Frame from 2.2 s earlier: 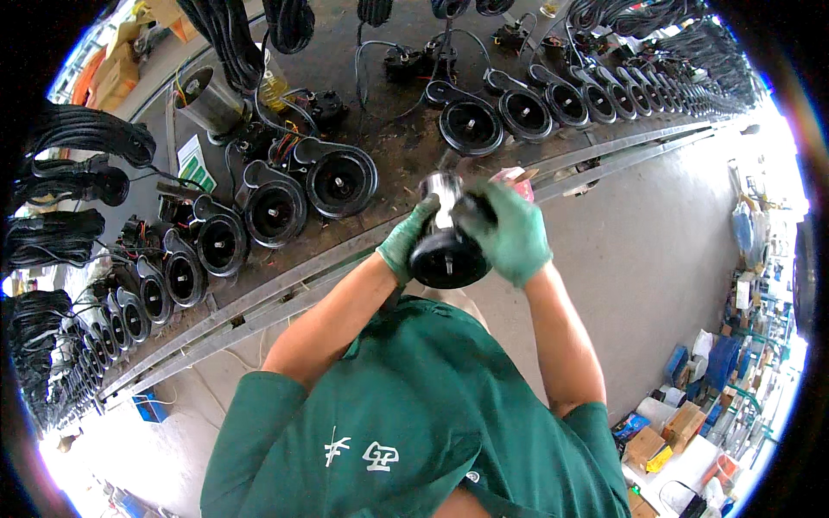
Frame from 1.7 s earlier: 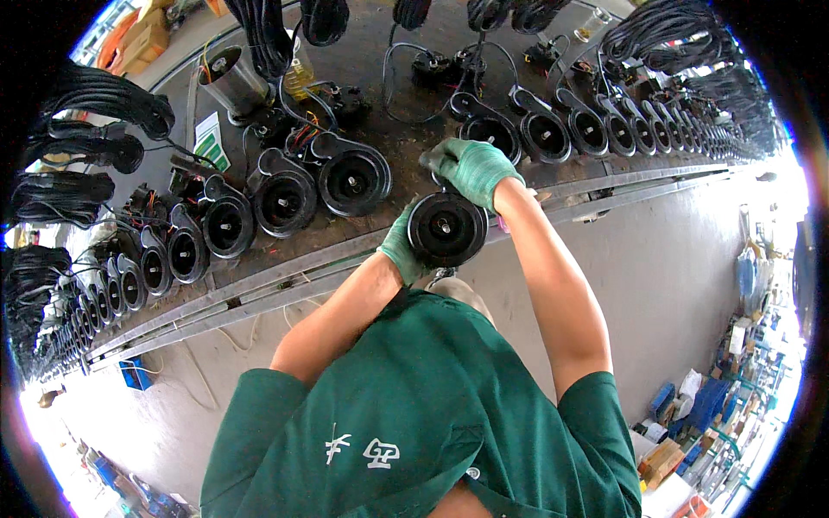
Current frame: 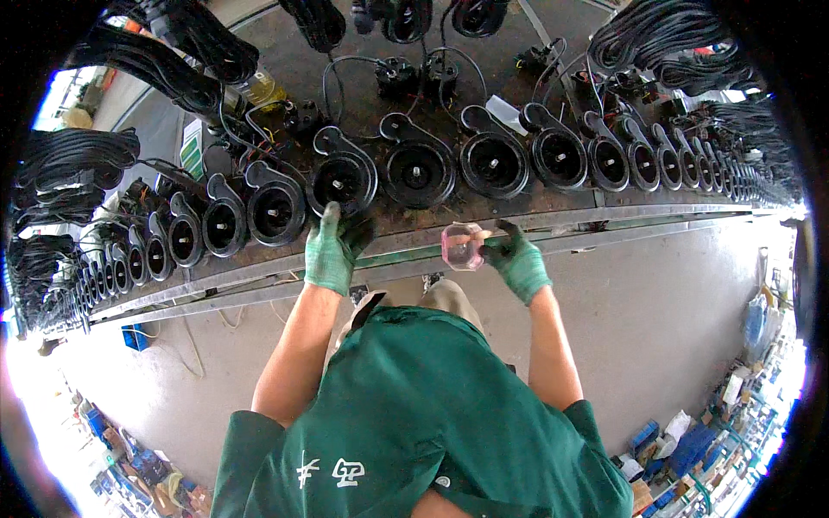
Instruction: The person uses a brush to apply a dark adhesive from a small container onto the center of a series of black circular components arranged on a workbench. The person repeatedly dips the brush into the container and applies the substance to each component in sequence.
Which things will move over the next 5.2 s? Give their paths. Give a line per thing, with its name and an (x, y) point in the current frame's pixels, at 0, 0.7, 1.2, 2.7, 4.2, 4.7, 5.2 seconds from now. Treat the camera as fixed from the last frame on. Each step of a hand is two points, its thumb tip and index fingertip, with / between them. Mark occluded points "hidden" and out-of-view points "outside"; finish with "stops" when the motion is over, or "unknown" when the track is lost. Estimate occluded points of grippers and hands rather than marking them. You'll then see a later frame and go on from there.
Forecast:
small pink plastic adhesive container: (462, 246) (477, 251) (433, 295) (269, 304) (230, 300) (240, 298) (297, 306)
small wooden-handled brush: (484, 236) (505, 251) (506, 259) (451, 254) (364, 180) (489, 165) (427, 155)
left hand: (338, 206)/(344, 201) (466, 256)/(460, 223) (448, 278)/(435, 223) (397, 283)/(379, 220) (329, 312)/(296, 262) (330, 307)/(295, 263) (363, 318)/(317, 277)
right hand: (482, 251)/(494, 226) (500, 247)/(506, 242) (513, 261)/(512, 256) (464, 266)/(454, 257) (357, 191)/(362, 184) (492, 161)/(493, 157) (413, 160)/(423, 160)

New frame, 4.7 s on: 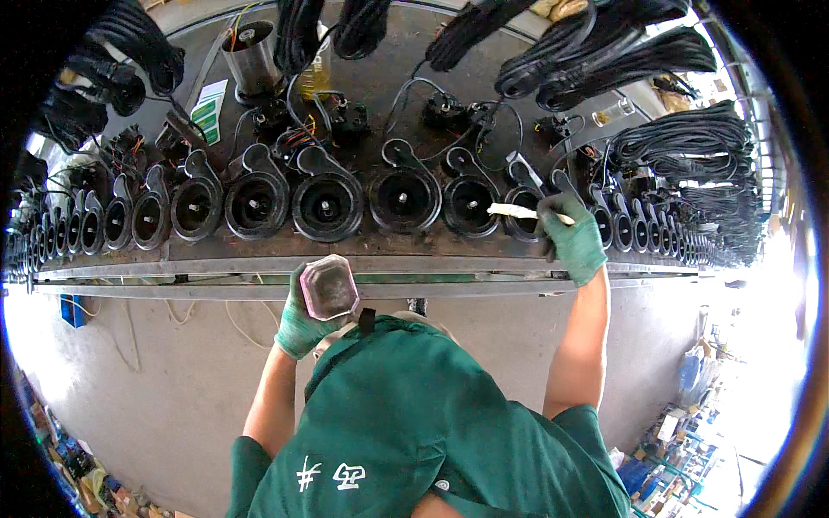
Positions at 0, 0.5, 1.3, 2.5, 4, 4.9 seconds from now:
small pink plastic adhesive container: (329, 287) (355, 306) (365, 300) (413, 309) (444, 286) (580, 270)
small wooden-handled brush: (528, 214) (475, 192) (567, 197) (523, 209) (573, 213) (623, 278)
left hand: (355, 316)/(326, 263) (387, 331)/(348, 283) (395, 329)/(361, 275) (445, 331)/(412, 284) (462, 315)/(446, 265) (576, 287)/(582, 242)
right hand: (539, 213)/(538, 209) (465, 193)/(467, 195) (579, 207)/(575, 197) (527, 216)/(520, 211) (571, 216)/(568, 211) (620, 283)/(622, 270)

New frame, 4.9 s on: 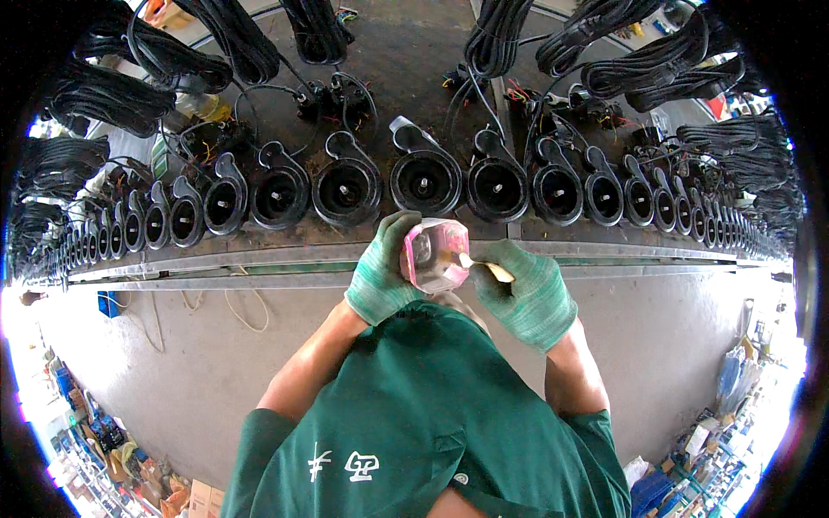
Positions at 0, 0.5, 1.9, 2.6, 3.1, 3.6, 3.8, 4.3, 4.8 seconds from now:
small pink plastic adhesive container: (435, 255) (434, 255) (358, 253) (371, 260) (403, 281) (400, 277) (404, 275) (458, 276) (526, 313)
small wooden-handled brush: (479, 265) (472, 267) (509, 175) (594, 184) (561, 182) (567, 194) (567, 187) (641, 206) (602, 184)
left hand: (442, 279)/(420, 214) (437, 280)/(417, 214) (392, 282)/(348, 233) (405, 286)/(374, 236) (437, 301)/(406, 257) (418, 300)/(405, 247) (424, 305)/(399, 248) (476, 301)/(466, 253) (558, 322)/(527, 290)
right hand: (475, 275)/(478, 253) (468, 280)/(470, 258) (498, 172)/(500, 175) (605, 185)/(599, 177) (553, 182)/(548, 181) (563, 199)/(561, 192) (565, 195)/(557, 186) (649, 206)/(645, 201) (595, 182)/(592, 184)

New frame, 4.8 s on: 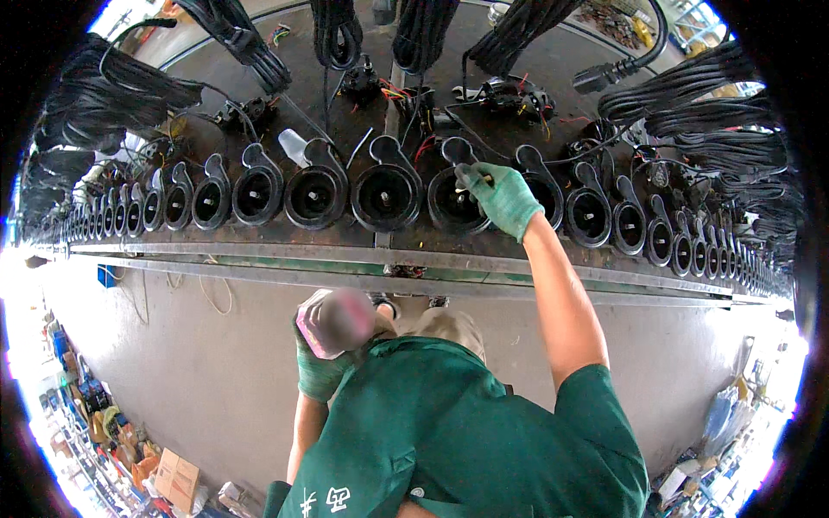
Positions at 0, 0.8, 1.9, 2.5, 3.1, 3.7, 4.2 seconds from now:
small pink plastic adhesive container: (334, 322) (362, 283) (499, 268) (480, 245) (443, 256) (413, 282) (422, 280)
small wooden-handled brush: (474, 181) (487, 189) (543, 284) (575, 263) (561, 211) (539, 193) (625, 213)
left hand: (376, 339)/(345, 299) (383, 317)/(349, 256) (504, 302)/(482, 228) (500, 279)/(462, 220) (474, 290)/(430, 236) (448, 312)/(399, 265) (459, 300)/(425, 256)
right hand: (460, 180)/(463, 183) (488, 198)/(477, 191) (541, 292)/(540, 274) (594, 267)/(584, 258) (569, 209)/(565, 205) (532, 205)/(529, 198) (634, 217)/(629, 209)

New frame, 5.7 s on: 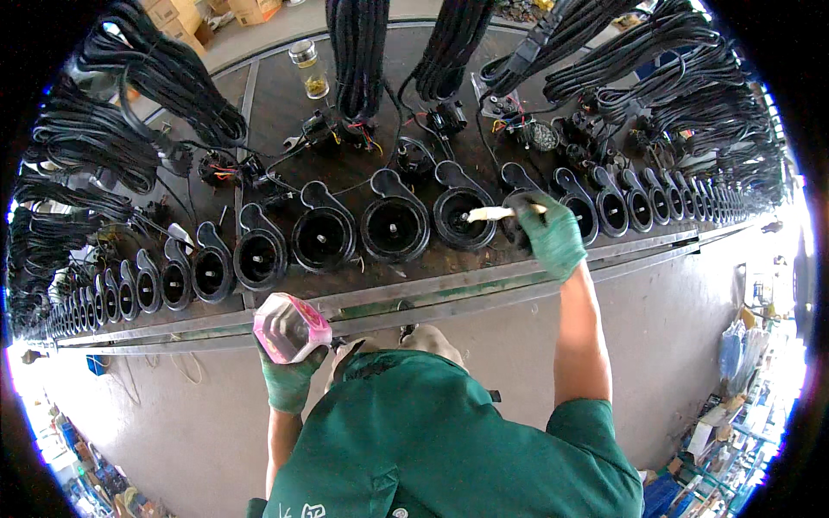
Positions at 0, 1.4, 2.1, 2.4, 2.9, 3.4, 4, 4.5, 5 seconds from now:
small pink plastic adhesive container: (291, 329) (409, 317) (535, 272) (526, 277) (487, 257) (442, 286) (440, 302) (464, 297) (493, 305)
small wooden-handled brush: (505, 212) (571, 214) (581, 272) (581, 279) (574, 244) (539, 205) (540, 211) (606, 222) (573, 209)
left hand: (325, 346)/(288, 309) (444, 332)/(410, 289) (537, 296)/(518, 242) (526, 297)/(507, 247) (509, 290)/(464, 237) (477, 309)/(423, 270) (471, 327)/(420, 287) (496, 316)/(458, 281) (517, 317)/(489, 285)
right hand: (515, 206)/(511, 202) (587, 229)/(585, 211) (581, 285)/(578, 266) (583, 286)/(580, 268) (595, 237)/(584, 235) (535, 204)/(533, 201) (539, 218)/(536, 212) (612, 223)/(608, 218) (568, 212)/(563, 207)

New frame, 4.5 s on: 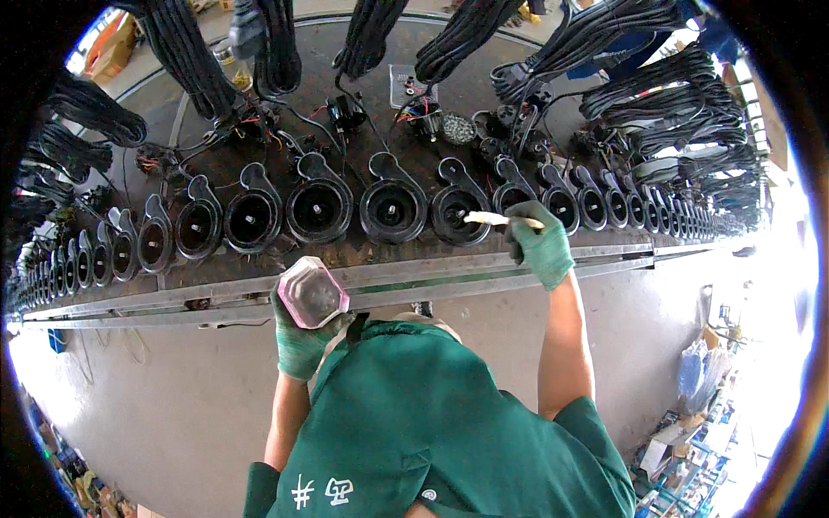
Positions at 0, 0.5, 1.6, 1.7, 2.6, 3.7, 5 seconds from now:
small pink plastic adhesive container: (312, 293) (339, 304) (383, 292) (382, 293) (413, 285) (531, 264) (523, 234)
small wooden-handled brush: (503, 220) (463, 204) (534, 213) (532, 205) (536, 197) (567, 275) (568, 210)
left hand: (348, 317)/(308, 276) (373, 320)/(333, 282) (416, 308)/(389, 266) (415, 309)/(388, 267) (442, 310)/(421, 260) (526, 289)/(524, 231) (544, 260)/(510, 217)
right hand: (510, 222)/(505, 216) (453, 208)/(453, 203) (540, 220)/(536, 211) (530, 213)/(526, 205) (545, 203)/(540, 193) (566, 281)/(567, 267) (574, 207)/(571, 201)

